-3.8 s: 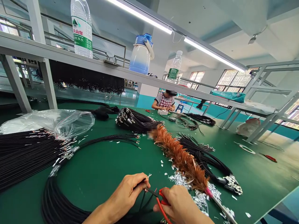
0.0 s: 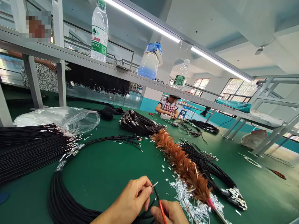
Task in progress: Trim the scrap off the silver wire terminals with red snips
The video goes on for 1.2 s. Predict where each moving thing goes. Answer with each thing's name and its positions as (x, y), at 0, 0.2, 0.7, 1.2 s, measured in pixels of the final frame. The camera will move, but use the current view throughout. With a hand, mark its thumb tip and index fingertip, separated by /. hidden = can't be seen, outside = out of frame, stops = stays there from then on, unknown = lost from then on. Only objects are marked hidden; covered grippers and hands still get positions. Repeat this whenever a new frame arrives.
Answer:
red snips: (160, 205) (162, 205) (167, 199) (153, 216)
left hand: (155, 186)/(153, 196) (154, 186)/(154, 199) (154, 194)/(154, 210) outside
right hand: (151, 208)/(160, 221) (151, 208)/(158, 219) (162, 201)/(161, 201) (159, 217)/(166, 222)

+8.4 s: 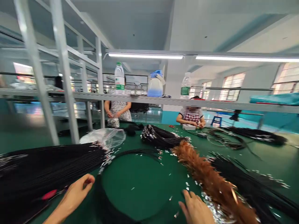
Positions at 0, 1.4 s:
looped bundle of black wires with silver terminals: (102, 187) (147, 107)
right hand: (185, 201)/(182, 193) (187, 133)/(181, 134)

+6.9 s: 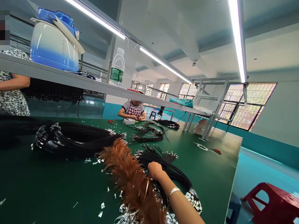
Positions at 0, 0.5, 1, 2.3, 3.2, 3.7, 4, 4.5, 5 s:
thin green tape roll: hidden (151, 170) (144, 152) (104, 152) hidden outside hidden hidden hidden
right hand: (148, 173)/(149, 170) (153, 162)/(155, 162) (155, 145)/(152, 149) (131, 135)/(130, 144) unknown

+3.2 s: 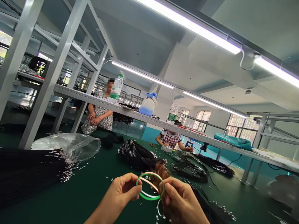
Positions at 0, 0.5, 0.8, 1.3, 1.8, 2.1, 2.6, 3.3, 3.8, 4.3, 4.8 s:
thin green tape roll: (150, 186) (151, 184) (144, 182) (131, 179) (119, 166) (119, 161) (113, 195) (110, 183) (77, 147) (49, 172) (56, 192)
left hand: (143, 185)/(143, 188) (133, 175)/(136, 166) (145, 177)/(147, 185) (126, 163)/(128, 169) (105, 159)/(110, 158) (104, 163)/(110, 160) (113, 188)/(119, 195) (99, 174)/(103, 173) (61, 154)/(61, 153) (41, 170)/(51, 158) (55, 179)/(59, 186)
right hand: (165, 184)/(160, 189) (162, 187)/(160, 194) (152, 180)/(153, 188) (144, 174)/(145, 182) (132, 169)/(132, 181) (130, 166)/(128, 180) (122, 192)/(121, 200) (123, 180)/(121, 193) (94, 146)/(95, 160) (72, 167)/(73, 178) (78, 187)/(74, 194)

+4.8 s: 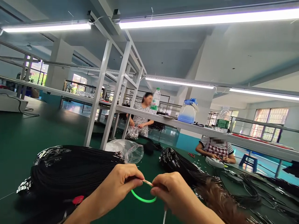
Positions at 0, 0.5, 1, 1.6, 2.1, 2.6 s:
thin green tape roll: (144, 190) (145, 192) (146, 180) (158, 170) (176, 178) (182, 220)
left hand: (144, 180)/(146, 186) (144, 182)/(144, 186) (139, 171)/(140, 171) (154, 180)/(152, 178) (164, 197)/(162, 194) (186, 205)/(188, 217)
right hand: (155, 190)/(153, 196) (158, 193)/(157, 203) (158, 187)/(158, 201) (164, 179)/(164, 195) (183, 187)/(186, 204) (192, 221)/outside

